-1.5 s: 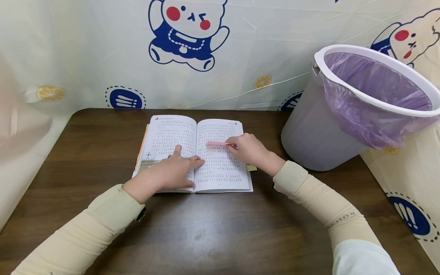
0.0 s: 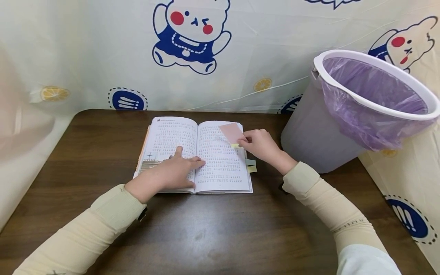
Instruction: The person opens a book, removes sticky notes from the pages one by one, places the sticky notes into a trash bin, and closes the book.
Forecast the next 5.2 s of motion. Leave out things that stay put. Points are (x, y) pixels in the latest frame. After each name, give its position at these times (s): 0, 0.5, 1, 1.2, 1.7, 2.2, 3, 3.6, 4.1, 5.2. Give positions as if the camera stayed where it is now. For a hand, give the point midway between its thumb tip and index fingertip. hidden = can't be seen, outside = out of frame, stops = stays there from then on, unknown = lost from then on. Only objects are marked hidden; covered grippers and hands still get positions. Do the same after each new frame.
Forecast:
pink square sticky note: (232, 133) (236, 128) (239, 119) (242, 116) (258, 106) (295, 74) (414, 36) (399, 69) hidden hidden
right hand: (232, 145) (235, 140) (238, 131) (241, 130) (257, 122) (293, 89) (403, 59) (386, 74) (379, 87) (353, 69)

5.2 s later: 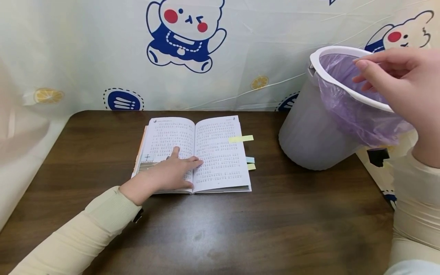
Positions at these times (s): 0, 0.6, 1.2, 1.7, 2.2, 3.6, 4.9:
yellow sticky strip: (241, 138) (241, 138) (241, 138) (240, 140) (241, 142) (246, 144) (330, 90)
right hand: (349, 65) (292, 80) (241, 124) (240, 137) (241, 142) (248, 145) (345, 93)

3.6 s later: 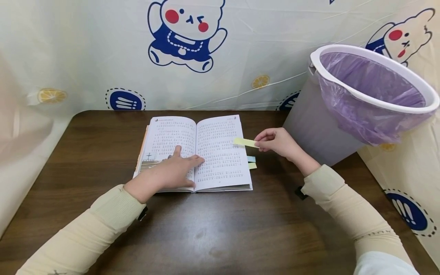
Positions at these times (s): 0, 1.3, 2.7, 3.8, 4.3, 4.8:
yellow sticky strip: (247, 143) (333, 89) hidden hidden hidden hidden
right hand: (249, 144) (345, 91) (381, 84) (367, 75) (281, 124) (249, 148)

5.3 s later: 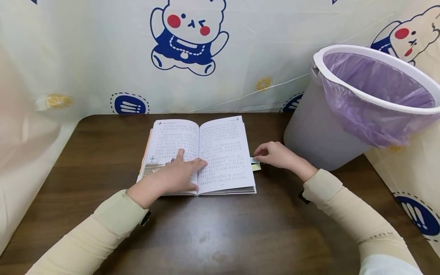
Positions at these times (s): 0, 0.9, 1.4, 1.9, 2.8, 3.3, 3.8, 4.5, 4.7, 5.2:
light blue sticky strip: (254, 160) (248, 151) (236, 147) (233, 147) (233, 154) (232, 156) (235, 158) (242, 157) stops
left hand: (197, 176) (194, 174) (185, 159) unknown
right hand: (248, 159) (241, 152) (234, 147) (231, 147) (230, 157) (230, 158) (231, 161) (238, 159) (241, 158) (242, 157)

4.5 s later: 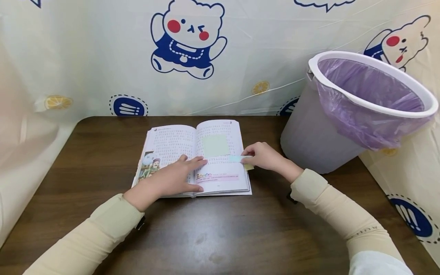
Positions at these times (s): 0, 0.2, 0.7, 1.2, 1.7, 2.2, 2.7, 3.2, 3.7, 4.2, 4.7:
light blue sticky strip: (240, 159) (242, 158) (242, 157) (242, 157) (242, 156) (247, 153) (255, 142) (261, 132) (273, 111) (301, 91) (349, 73)
right hand: (236, 160) (238, 159) (240, 159) (241, 159) (242, 159) (247, 155) (254, 145) (262, 134) (277, 114) (307, 94) (357, 78)

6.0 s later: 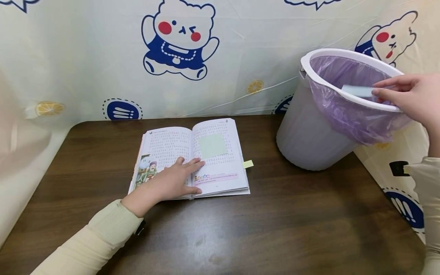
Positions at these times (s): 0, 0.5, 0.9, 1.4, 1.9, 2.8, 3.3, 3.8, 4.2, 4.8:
right hand: (371, 88) (371, 87) (375, 76) (358, 63) (289, 94) (218, 151) (217, 155) (217, 154) (217, 153) (218, 142)

